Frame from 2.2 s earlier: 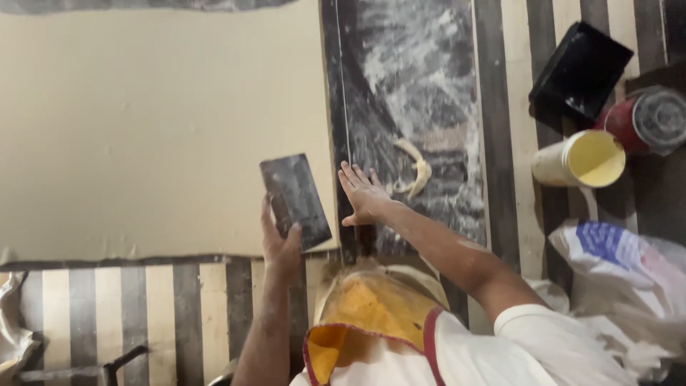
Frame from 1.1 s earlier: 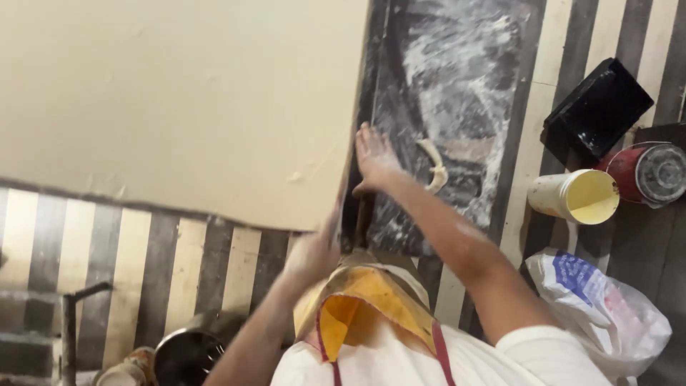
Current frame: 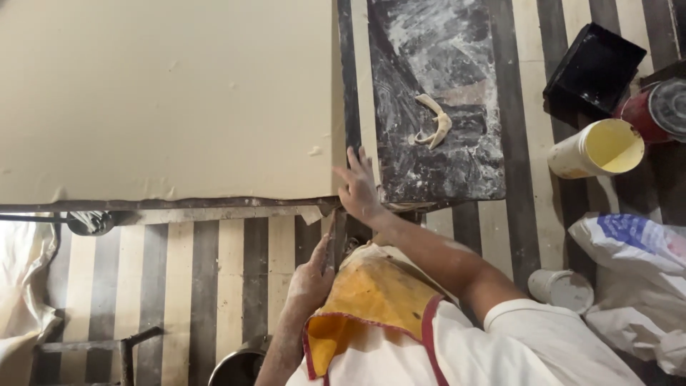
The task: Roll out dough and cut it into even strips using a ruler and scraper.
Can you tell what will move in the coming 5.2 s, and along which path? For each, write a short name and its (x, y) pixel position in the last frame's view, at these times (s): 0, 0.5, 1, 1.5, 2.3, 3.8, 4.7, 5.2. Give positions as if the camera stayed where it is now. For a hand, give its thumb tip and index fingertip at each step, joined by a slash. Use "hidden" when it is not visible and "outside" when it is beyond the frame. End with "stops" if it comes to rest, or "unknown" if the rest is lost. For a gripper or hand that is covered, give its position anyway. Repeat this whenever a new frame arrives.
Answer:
metal dough scraper: (330, 238) (333, 250) (338, 241) (345, 137) (371, 83) (318, 264) (325, 261) (338, 133)
long black ruler bar: (349, 75) (357, 100) (361, 97) (374, 102) (378, 79) (345, 112) (355, 120) (360, 117)
left hand: (331, 268)/(324, 233) (328, 277)/(322, 241) (331, 271)/(325, 235) (341, 154)/(331, 123) (370, 101)/(363, 76) (317, 292)/(313, 256) (319, 288)/(313, 253) (332, 148)/(326, 121)
right hand: (345, 183)/(334, 167) (351, 206)/(341, 189) (356, 207)/(350, 187) (369, 193)/(370, 145) (385, 172)/(376, 122) (340, 218)/(331, 198) (348, 234)/(341, 213) (359, 210)/(358, 160)

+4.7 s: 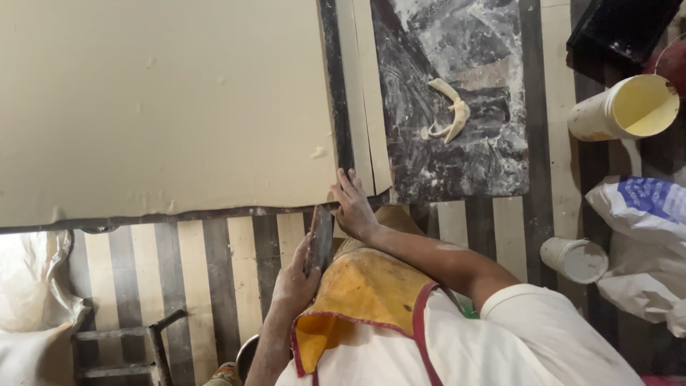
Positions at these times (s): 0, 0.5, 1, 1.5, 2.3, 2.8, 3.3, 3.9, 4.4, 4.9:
metal dough scraper: (319, 240) (318, 94) outside (345, 246) (310, 252) (308, 258) (310, 248) (310, 238) (305, 240) (308, 244)
long black ruler bar: (337, 75) (342, 70) (345, 60) (341, 60) (304, 75) (324, 83) (325, 84) (333, 88) (330, 79) (337, 78)
left hand: (316, 270)/(306, 233) (313, 113)/(302, 81) outside (344, 268)/(335, 232) (306, 285)/(296, 249) (304, 287)/(295, 251) (308, 277)/(297, 243) (307, 268)/(292, 235) (304, 271)/(288, 238) (305, 277)/(291, 243)
right hand: (342, 207)/(333, 185) (351, 180)/(345, 124) (364, 168)/(354, 108) (362, 161)/(348, 96) (317, 181)/(301, 170) (334, 213)/(323, 197) (335, 213)/(324, 201) (337, 216)/(325, 202) (335, 205)/(322, 196) (334, 202)/(323, 194)

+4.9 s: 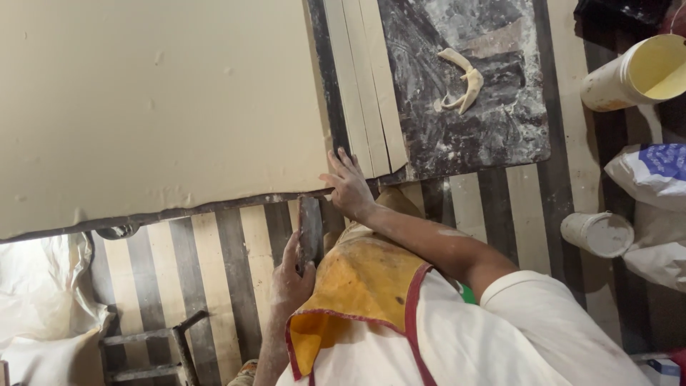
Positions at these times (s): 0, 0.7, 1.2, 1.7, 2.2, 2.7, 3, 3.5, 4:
metal dough scraper: (310, 232) (312, 229) (315, 217) (284, 89) outside (311, 182) (305, 217) (309, 218) (318, 223)
long black ruler bar: (326, 56) (322, 65) (326, 64) (313, 44) (309, 19) (309, 33) (313, 39) (307, 38) (323, 45)
left hand: (309, 265)/(293, 232) (310, 260)/(294, 226) (314, 249)/(298, 215) (286, 115)/(264, 78) outside (308, 192)/(298, 167) (304, 241)/(292, 213) (318, 241)/(306, 206) (319, 249)/(306, 216)
right hand: (334, 187)/(323, 179) (339, 195)/(326, 187) (337, 191)/(328, 181) (338, 149)/(328, 98) (326, 139)/(320, 77) (327, 134)/(316, 69) (330, 147)/(323, 101) (321, 149)/(302, 127) (334, 182)/(322, 163)

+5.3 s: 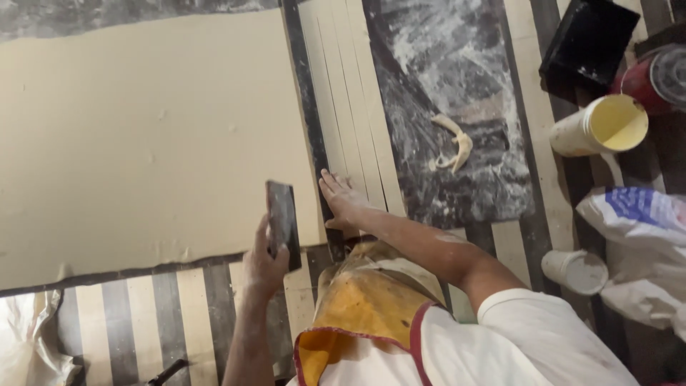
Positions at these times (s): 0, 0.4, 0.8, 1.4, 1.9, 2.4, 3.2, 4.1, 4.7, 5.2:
metal dough scraper: (283, 223) (283, 52) (289, 35) (312, 301) (304, 301) (300, 306) (303, 293) (269, 47) (288, 164) (289, 271)
long black ruler bar: (309, 113) (317, 113) (317, 103) (308, 112) (298, 130) (309, 146) (312, 129) (298, 114) stops
left hand: (282, 246)/(264, 211) (286, 71)/(269, 34) (292, 45)/(281, 14) (318, 328)/(304, 294) (309, 328)/(295, 295) (302, 335)/(290, 301) (302, 323)/(291, 288) (271, 60)/(254, 28) (289, 172)/(280, 148) (287, 294)/(274, 263)
right hand: (328, 227)/(322, 178) (336, 224)/(329, 162) (341, 216)/(331, 156) (342, 211)/(329, 167) (321, 225)/(302, 204) (324, 252)/(310, 236) (324, 249)/(317, 239) (311, 221)/(307, 162) (309, 210)/(303, 150) (316, 213)/(311, 172)

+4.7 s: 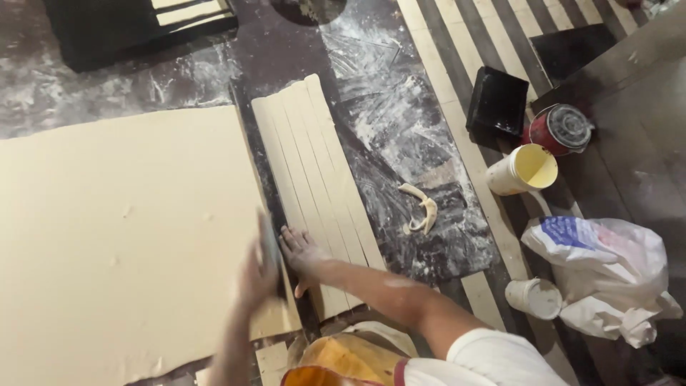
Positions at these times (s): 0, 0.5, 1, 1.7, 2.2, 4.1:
metal dough scraper: (269, 252) (288, 371) outside outside outside outside
long black ruler bar: (271, 195) (276, 199) (287, 212) (286, 222) (291, 232) (277, 232)
left hand: (272, 259)/(258, 237) outside/(270, 366) outside/(295, 380) outside outside outside
right hand: (299, 296)/(282, 234) (307, 298)/(295, 255) (312, 313)/(294, 296) (316, 344)/(303, 332) (320, 349)/(308, 340) (305, 327)/(293, 270)

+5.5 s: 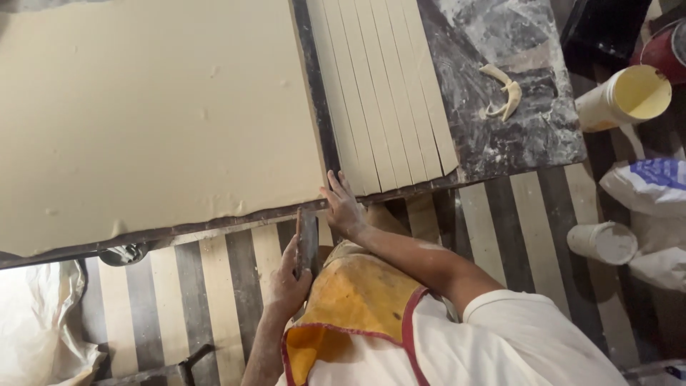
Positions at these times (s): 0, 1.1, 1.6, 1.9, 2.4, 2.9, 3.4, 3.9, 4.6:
metal dough scraper: (305, 242) (310, 236) (312, 257) (311, 256) (292, 130) (284, 3) (336, 210) (317, 250) (304, 268)
long black ruler bar: (315, 86) (323, 125) (326, 130) (323, 128) (320, 94) (319, 87) (310, 71) (322, 74) (307, 106)
left hand: (306, 272)/(293, 235) (308, 264)/(288, 231) (311, 285)/(290, 253) (311, 281)/(290, 250) (293, 150)/(275, 120) (287, 17)/outside (335, 229)/(323, 202) (324, 277)/(306, 243) (304, 298)/(293, 262)
right hand: (332, 204)/(322, 188) (349, 263)/(342, 254) (348, 253)/(341, 242) (350, 252)/(343, 244) (352, 211)/(334, 169) (348, 169)/(329, 122) (344, 158)/(320, 106) (346, 196)/(337, 176) (325, 224)/(311, 210)

